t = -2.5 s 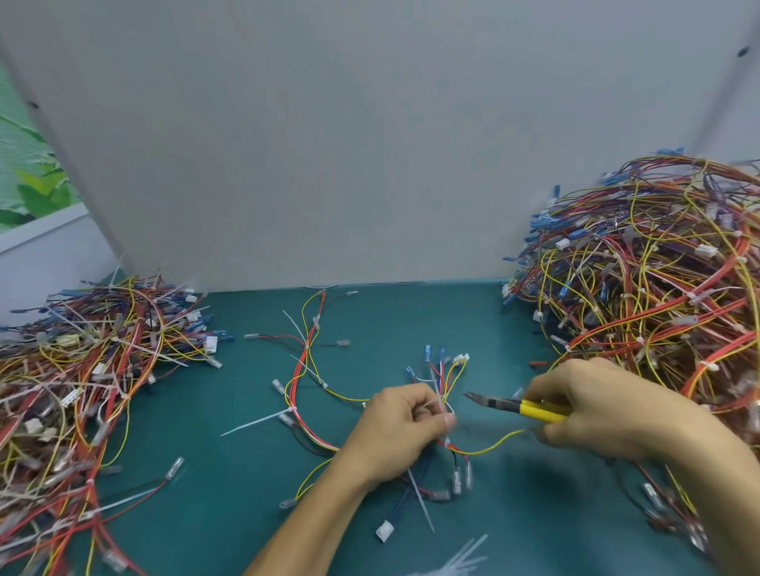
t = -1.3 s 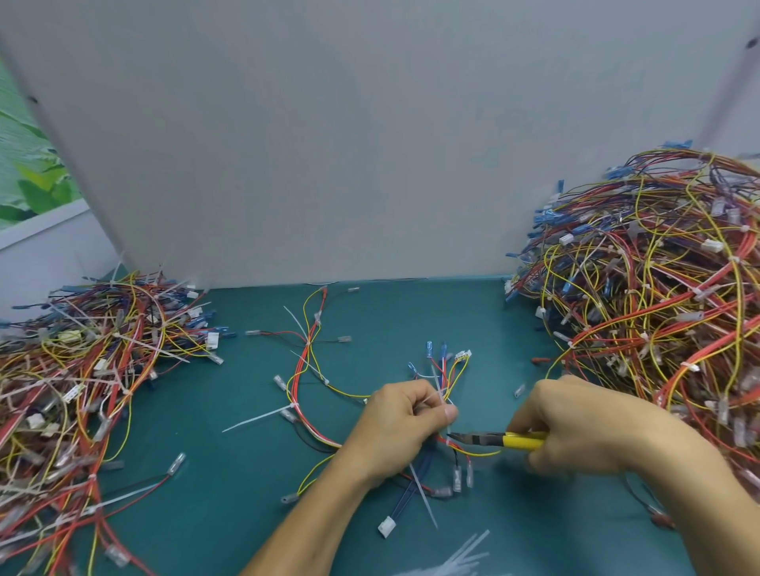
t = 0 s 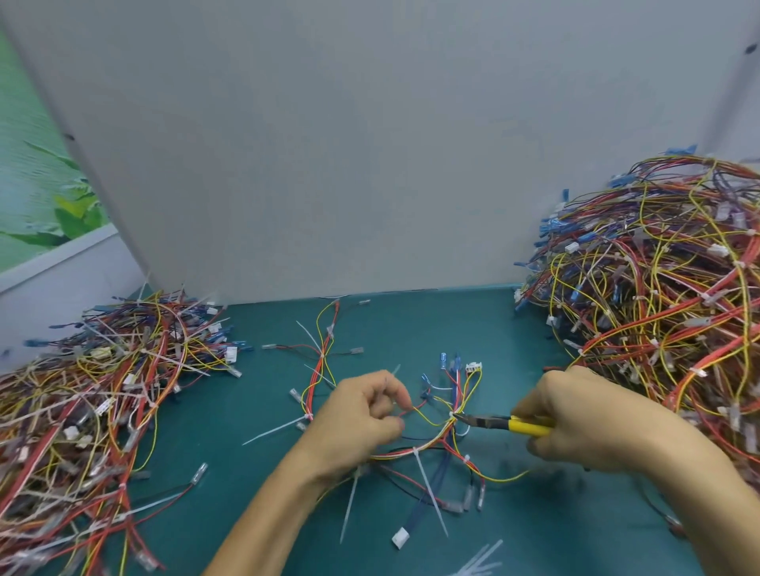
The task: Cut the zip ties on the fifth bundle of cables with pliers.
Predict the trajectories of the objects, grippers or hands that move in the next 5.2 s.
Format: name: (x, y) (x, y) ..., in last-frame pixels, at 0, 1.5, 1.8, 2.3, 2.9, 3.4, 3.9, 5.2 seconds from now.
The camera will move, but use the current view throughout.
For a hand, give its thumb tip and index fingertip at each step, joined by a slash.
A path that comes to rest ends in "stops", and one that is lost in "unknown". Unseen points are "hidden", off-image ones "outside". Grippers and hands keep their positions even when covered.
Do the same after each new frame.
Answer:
yellow-handled cutting pliers: (511, 424) (464, 436) (462, 437) (462, 438) (461, 441) (458, 445) (428, 434) (445, 435)
red and yellow cable bundle: (386, 456) (391, 452) (391, 451) (393, 453) (392, 454) (385, 456) (364, 453) (387, 449)
bunch of white zip tie tails: (393, 374) (394, 401) (395, 400) (400, 402) (398, 402) (387, 394) (346, 378) (374, 421)
left hand: (398, 425)/(406, 411) (408, 417)/(400, 431) (408, 418)/(398, 432) (408, 417)/(402, 432) (409, 418)/(401, 433) (401, 410)/(395, 424) (352, 409)/(359, 407) (384, 439)/(383, 445)
right hand: (524, 442)/(517, 457) (474, 425)/(457, 408) (478, 422)/(455, 410) (479, 417)/(458, 411) (473, 428)/(467, 427) (460, 436)/(467, 424) (436, 441)/(441, 431) (447, 446)/(455, 436)

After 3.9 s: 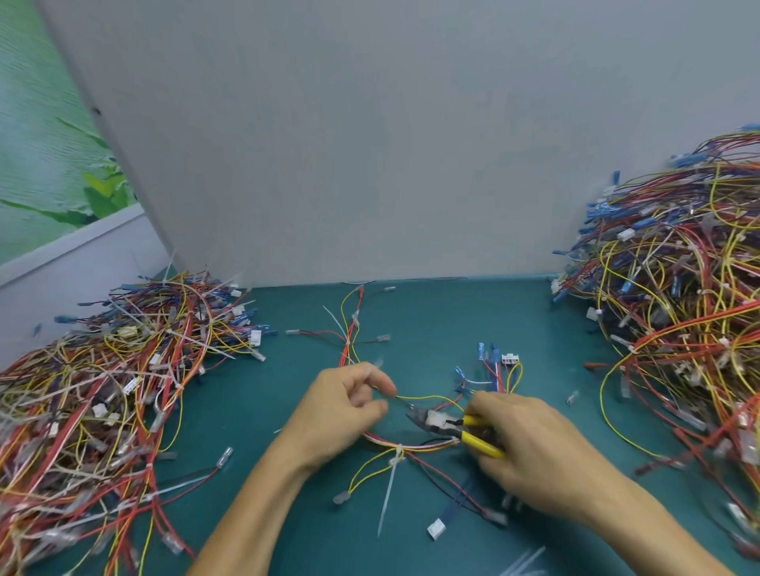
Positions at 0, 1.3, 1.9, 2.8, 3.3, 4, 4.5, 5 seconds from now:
yellow-handled cutting pliers: (463, 430) (482, 432) (484, 436) (465, 442) (464, 445) (463, 404) (409, 438) (432, 433)
red and yellow cable bundle: (394, 447) (419, 443) (408, 445) (402, 446) (402, 447) (396, 447) (404, 456) (421, 455)
bunch of white zip tie tails: (376, 367) (405, 414) (403, 392) (402, 391) (403, 391) (322, 342) (326, 373) (359, 408)
left hand: (381, 400)/(390, 398) (415, 432)/(415, 439) (415, 411)/(405, 427) (414, 410)/(402, 424) (416, 410)/(406, 423) (339, 355)/(337, 362) (322, 403)/(331, 397) (370, 429)/(382, 408)
right hand: (472, 437)/(478, 427) (485, 444)/(493, 433) (481, 442)/(490, 415) (483, 437)/(478, 424) (483, 442)/(481, 433) (471, 413)/(477, 403) (421, 451)/(431, 436) (440, 458)/(448, 437)

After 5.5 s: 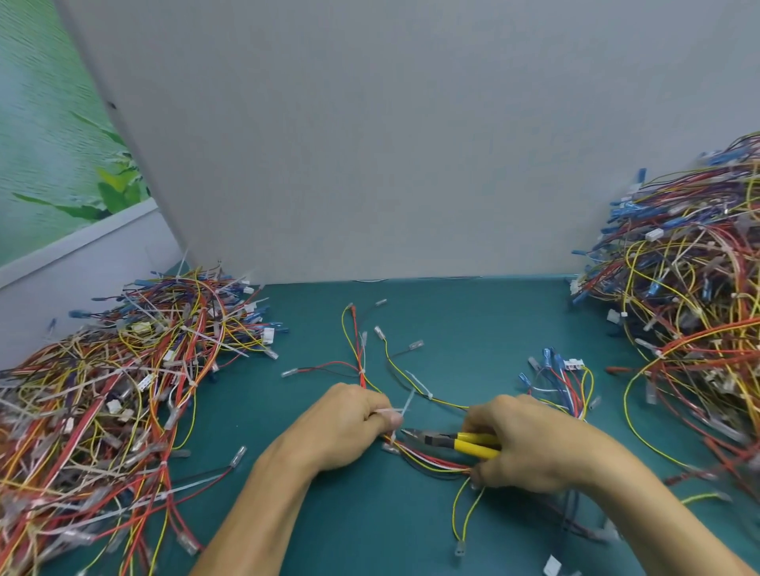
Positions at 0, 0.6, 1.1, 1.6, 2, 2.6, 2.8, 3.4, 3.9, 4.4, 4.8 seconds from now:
yellow-handled cutting pliers: (456, 442) (454, 448) (447, 441) (443, 440) (441, 440) (439, 444) (442, 443) (421, 466) (457, 434) (426, 420) (420, 424)
red and yellow cable bundle: (445, 468) (443, 469) (439, 467) (437, 465) (438, 464) (439, 465) (440, 466) (412, 454) (475, 501) (477, 517) (469, 515)
bunch of white zip tie tails: (387, 411) (379, 404) (380, 400) (379, 399) (379, 394) (378, 393) (370, 373) (284, 340) (370, 381) (363, 383) (364, 379)
left hand: (399, 412)/(382, 437) (399, 414)/(396, 422) (401, 410)/(377, 426) (400, 408)/(375, 426) (400, 409)/(383, 423) (399, 408)/(381, 420) (387, 389)/(374, 405) (314, 365)/(303, 361) (379, 378)/(370, 394) (379, 382)/(373, 401) (377, 378)/(355, 402)
right hand: (464, 473)/(477, 446) (458, 471)/(488, 454) (448, 457)/(473, 439) (444, 432)/(456, 425) (448, 432)/(458, 435) (448, 437)/(460, 440) (451, 436)/(463, 437) (450, 468)/(442, 453) (472, 451)/(476, 441) (436, 427)/(442, 412) (431, 427)/(436, 421)

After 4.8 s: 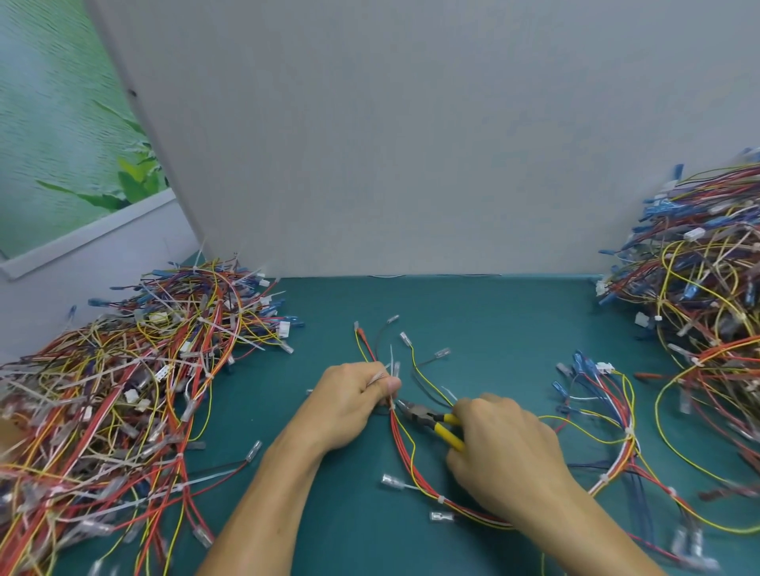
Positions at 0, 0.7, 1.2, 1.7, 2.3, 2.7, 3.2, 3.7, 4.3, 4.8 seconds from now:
yellow-handled cutting pliers: (439, 425) (430, 426) (430, 428) (445, 434) (539, 401) (522, 416) (511, 415) stops
red and yellow cable bundle: (489, 521) (439, 497) (440, 500) (496, 519) stops
bunch of white zip tie tails: (381, 376) (380, 375) (379, 376) (368, 355) (426, 372) (445, 376) stops
left hand: (394, 376)/(372, 400) (396, 375)/(371, 402) (394, 374)/(369, 401) (377, 359)/(385, 380) (435, 404)/(445, 377) (460, 383)/(454, 399) (457, 379)/(439, 400) (458, 383)/(443, 404) stops
right hand: (451, 428)/(456, 423) (477, 504)/(464, 470) (459, 426)/(450, 416) (461, 436)/(467, 428) (553, 402)/(557, 396) (545, 417)/(548, 410) (530, 411)/(537, 408) (524, 409)/(535, 407) (521, 410)/(534, 408) (518, 407)/(517, 402)

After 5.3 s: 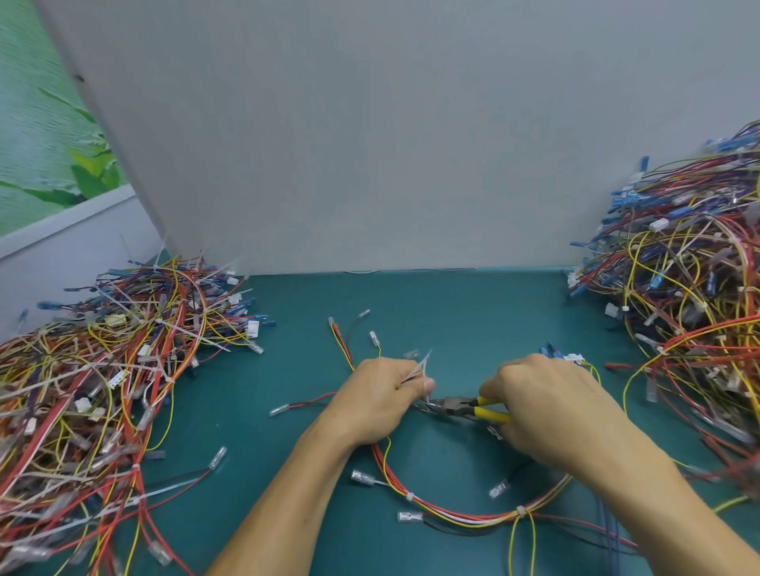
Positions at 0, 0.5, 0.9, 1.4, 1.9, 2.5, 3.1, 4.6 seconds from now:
yellow-handled cutting pliers: (477, 410) (504, 383) (547, 407) (545, 354) (532, 365) (477, 371) (533, 314) (539, 331)
red and yellow cable bundle: (473, 519) (472, 517) (476, 517) (456, 473) (444, 449) (398, 450) (417, 383) (431, 407)
bunch of white zip tie tails: (417, 371) (403, 348) (476, 479) (417, 575) (417, 575) (417, 575) hidden hidden
left hand: (429, 376)/(412, 402) (408, 352)/(404, 377) (449, 481)/(428, 496) (418, 455)/(393, 464) (393, 390)/(344, 408) (356, 377)/(353, 370) (345, 340)/(344, 327) (350, 348)/(346, 338)
right hand: (499, 401)/(491, 393) (509, 387)/(524, 382) (547, 421)/(582, 405) (558, 376)/(564, 371) (536, 374)/(555, 370) (473, 370)/(493, 371) (497, 337)/(499, 326) (509, 349)/(531, 353)

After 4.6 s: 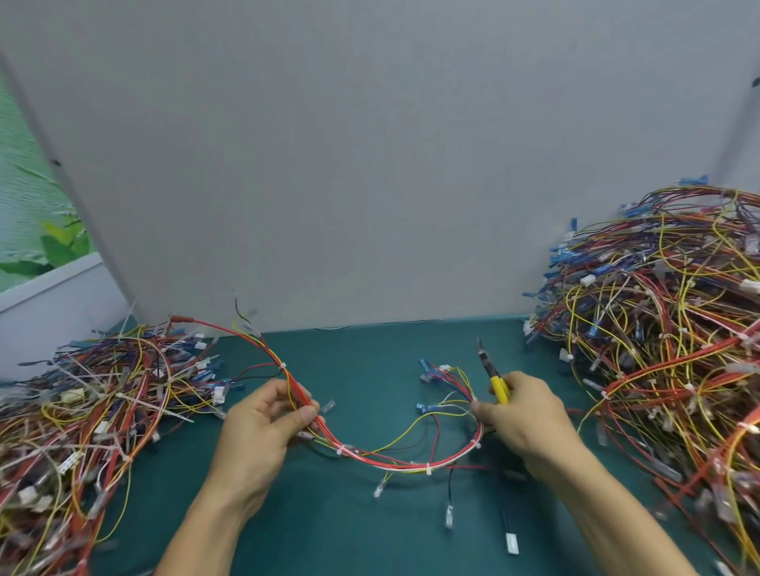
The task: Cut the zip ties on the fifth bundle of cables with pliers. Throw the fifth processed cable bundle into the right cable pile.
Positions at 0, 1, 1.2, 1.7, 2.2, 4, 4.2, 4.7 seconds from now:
yellow-handled cutting pliers: (496, 381) (562, 335) (551, 335) (523, 339) (438, 381) outside (720, 164) (724, 197)
red and yellow cable bundle: (398, 467) (393, 382) (403, 420) (399, 449) (397, 384) outside (708, 261) (733, 298)
left hand: (316, 411)/(311, 401) (288, 365)/(285, 339) (306, 377)/(312, 354) (332, 403)/(313, 424) (432, 412)/(441, 399) (393, 426)/(392, 408) (392, 431)/(391, 414) (390, 435)/(388, 416)
right hand: (470, 401)/(491, 403) (522, 333)/(523, 337) (515, 336)/(515, 332) (487, 347)/(491, 358) (423, 386)/(419, 368) outside (744, 177)/(745, 172) (747, 204)/(742, 205)

